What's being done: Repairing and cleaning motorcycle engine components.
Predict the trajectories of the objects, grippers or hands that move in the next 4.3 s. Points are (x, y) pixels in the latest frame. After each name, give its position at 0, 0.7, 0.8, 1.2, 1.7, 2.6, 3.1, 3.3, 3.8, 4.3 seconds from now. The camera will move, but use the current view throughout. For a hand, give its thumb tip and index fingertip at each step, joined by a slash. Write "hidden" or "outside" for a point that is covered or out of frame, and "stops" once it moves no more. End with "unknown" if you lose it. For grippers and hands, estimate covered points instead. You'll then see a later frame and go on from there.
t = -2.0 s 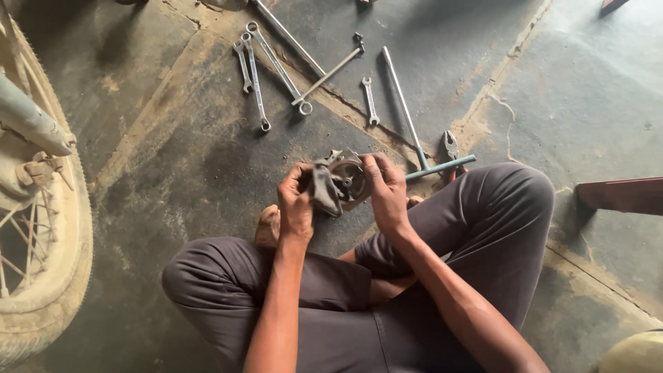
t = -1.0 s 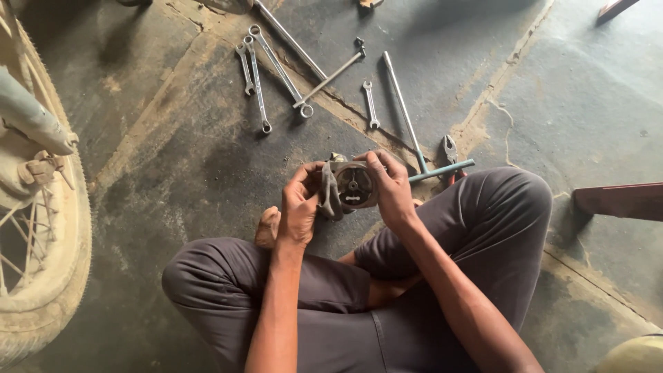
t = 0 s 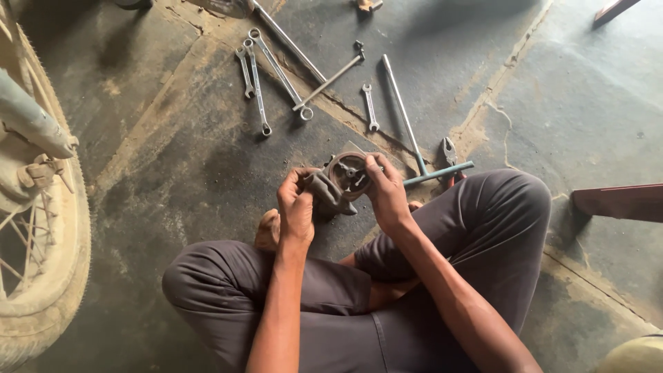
round metal engine cover: (349, 175) (353, 184) (353, 189) (350, 211) (353, 195) (354, 209) (354, 214) (355, 211) (355, 201) (359, 189)
grey cloth rag: (326, 194) (326, 190) (326, 193) (331, 197) (332, 193) (337, 188) (337, 191) (338, 189) (338, 185) (313, 184)
small green-handled screwdriver: hidden hidden hidden hidden (373, 172) hidden hidden hidden hidden (386, 166)
left hand: (318, 180)/(316, 175) (326, 181)/(316, 164) (327, 182)/(318, 164) (333, 177)/(325, 162) (332, 192)/(330, 181) (337, 193)/(335, 183) (339, 198)/(335, 186) (340, 195)/(334, 184) (332, 201)/(325, 177) (300, 195)/(300, 176)
right hand: (369, 161)/(357, 161) (367, 165)/(359, 165) (366, 168)/(357, 168) (353, 182)/(351, 193) (358, 169)/(350, 176) (350, 180)/(351, 184) (350, 183)/(349, 186) (351, 181)/(353, 185) (353, 174)/(358, 178) (369, 162)/(365, 165)

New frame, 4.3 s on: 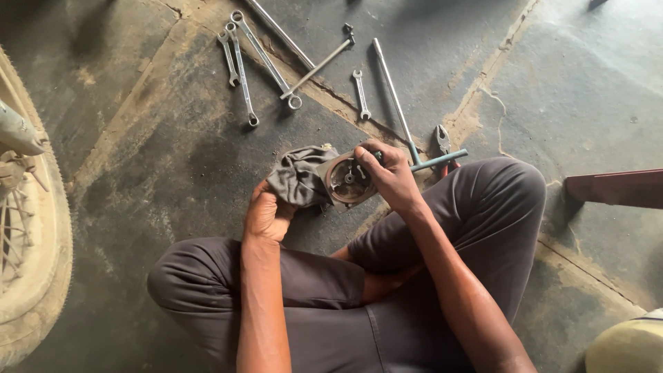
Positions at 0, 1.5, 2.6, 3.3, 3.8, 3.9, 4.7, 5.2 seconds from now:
round metal engine cover: (349, 180) (348, 202) (339, 191) (347, 189) (344, 206) (345, 198) (360, 175) (360, 169)
grey cloth rag: (301, 176) (308, 185) (318, 178) (324, 177) (325, 181) (322, 187) (334, 185) (328, 190)
small green-handled screwdriver: (376, 156) hidden (348, 174) (359, 162) (355, 171) (362, 167) (383, 148) (389, 146)
left hand: (288, 188)/(287, 168) (296, 176)/(295, 162) (315, 171)/(313, 163) (325, 182)/(325, 169) (331, 176)/(327, 181) (323, 174)/(322, 174) (337, 176)/(338, 178) (321, 185)/(321, 169)
right hand: (359, 152)/(354, 155) (349, 174)/(347, 174) (348, 171)/(338, 166) (349, 167)/(343, 161) (341, 173)/(344, 177) (344, 171)/(345, 174) (367, 143)/(368, 149) (375, 137)/(369, 147)

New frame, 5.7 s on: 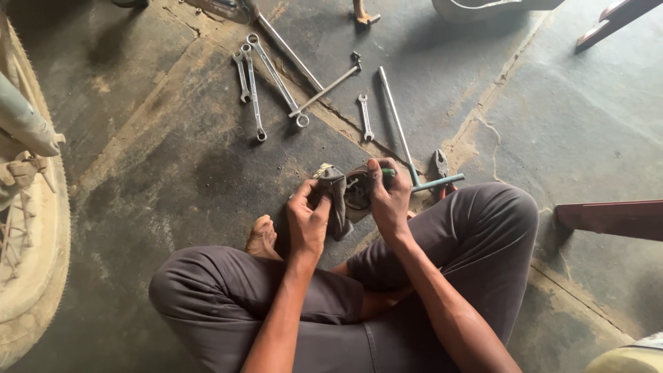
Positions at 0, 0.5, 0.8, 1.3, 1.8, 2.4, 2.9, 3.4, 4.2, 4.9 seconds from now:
round metal engine cover: (359, 192) (378, 177) (361, 179) (364, 187) (360, 180) (357, 178) (354, 174) (322, 189) (290, 189) (284, 190)
grey cloth rag: (333, 199) (342, 203) (339, 207) (334, 202) (334, 197) (343, 205) (338, 212) (346, 209) (346, 209) (374, 171)
small green-handled screwdriver: (386, 172) (412, 167) (398, 166) (395, 173) (392, 175) (389, 177) (391, 177) (360, 186) (361, 182) (416, 149)
left hand: (334, 190)/(336, 189) (358, 206)/(357, 198) (347, 202)/(348, 195) (341, 191)/(339, 189) (364, 203)/(356, 191) (340, 191)/(343, 202) (331, 200)/(318, 196) (307, 197)/(316, 152) (253, 182)/(282, 164) (250, 179)/(277, 164)
right hand: (371, 163)/(367, 170) (402, 154)/(393, 161) (391, 154)/(378, 161) (376, 158)/(371, 166) (383, 156)/(374, 166) (377, 157)/(367, 166) (381, 160)/(367, 165) (354, 175)/(341, 177) (354, 182)/(355, 175) (402, 153)/(398, 157)

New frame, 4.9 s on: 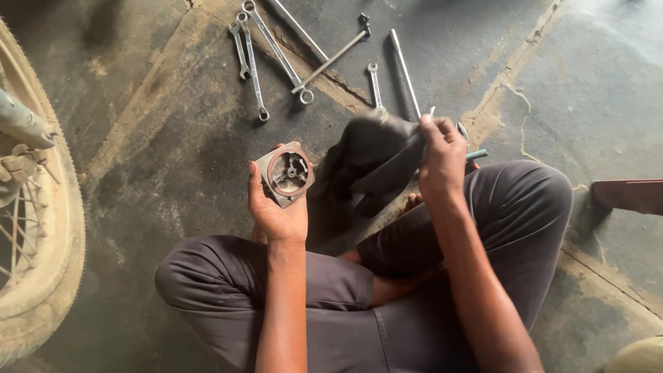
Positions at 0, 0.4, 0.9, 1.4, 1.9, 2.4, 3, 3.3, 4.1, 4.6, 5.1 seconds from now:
round metal engine cover: (287, 174) (305, 178) (297, 177) (302, 175) (304, 175) (309, 177) (307, 178) (305, 180) (309, 182) (313, 184) (315, 182)
grey cloth rag: (375, 157) (334, 168) (330, 165) (343, 183) (348, 185) (342, 185) (341, 184) (339, 183) (344, 182) (346, 188) (342, 183)
small green-handled screwdriver: (431, 119) (345, 165) (341, 148) (343, 167) (348, 168) (335, 176) (333, 170) (328, 176) (332, 175) (341, 179) (345, 178)
left hand: (249, 166)/(277, 147) (278, 158)/(301, 152) (273, 159)/(296, 150) (273, 160)/(296, 148) (280, 160)/(299, 149) (295, 160)/(308, 153) (294, 159)/(310, 156) (284, 159)/(303, 157) (291, 160)/(308, 158) (297, 162)/(314, 160) (304, 161)/(317, 161)
right hand: (414, 125)/(410, 130) (331, 169)/(334, 158) (339, 173)/(330, 160) (343, 174)/(340, 163) (342, 175)/(337, 163) (334, 178)/(329, 167) (337, 173)/(329, 162) (334, 181)/(327, 171) (325, 188)/(330, 170) (334, 189)/(338, 174) (332, 188)/(333, 174)

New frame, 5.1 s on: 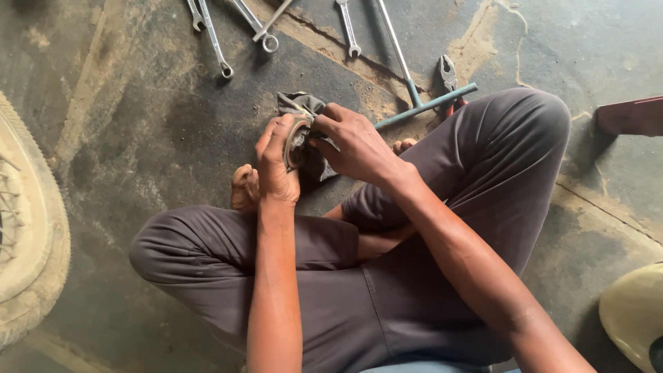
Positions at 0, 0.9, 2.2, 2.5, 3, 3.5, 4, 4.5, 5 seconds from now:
grey cloth rag: (313, 140) (325, 150) (325, 150) (325, 150) (317, 143) (321, 141) (322, 139) (327, 146) (316, 140)
small green-handled screwdriver: (328, 134) (335, 130) (320, 134) (325, 130) (318, 131) (327, 132) (329, 129) (337, 128) (327, 156)
left hand: (280, 121)/(296, 119) (264, 118)/(292, 114) (271, 117)/(292, 111) (274, 117)/(296, 112) (263, 122)/(285, 114) (261, 122)/(286, 112) (264, 123)/(289, 112) (268, 122)/(292, 114) (275, 116)/(295, 113)
right hand: (316, 147)/(316, 131) (321, 143)/(327, 132) (325, 140)/(318, 127) (324, 135)/(329, 117) (325, 136)/(327, 128) (310, 135)/(326, 128) (316, 128)/(318, 125) (318, 128)/(326, 124) (323, 160)/(313, 153)

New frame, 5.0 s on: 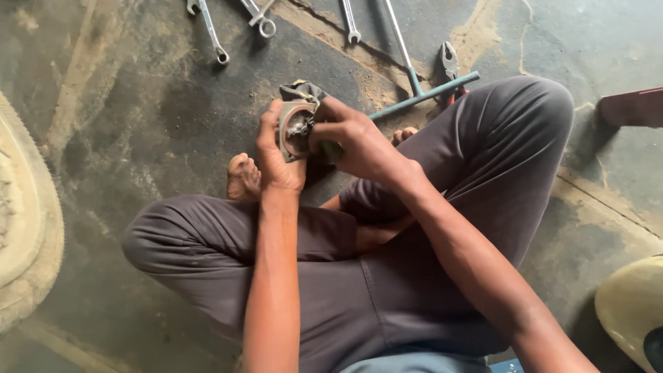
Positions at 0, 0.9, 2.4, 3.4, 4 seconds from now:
grey cloth rag: (316, 130) (330, 135) (327, 141) (326, 141) (334, 129)
small green-handled screwdriver: (327, 146) (337, 112) (335, 123) (329, 117) (362, 90)
left hand: (274, 104)/(295, 102) (274, 106)/(298, 100) (288, 104)/(305, 105) (268, 101)/(292, 95) (263, 99)/(288, 97)
right hand: (324, 150)/(313, 144) (323, 124)/(325, 116) (328, 131)/(327, 120) (316, 122)/(315, 111) (356, 92)/(353, 90)

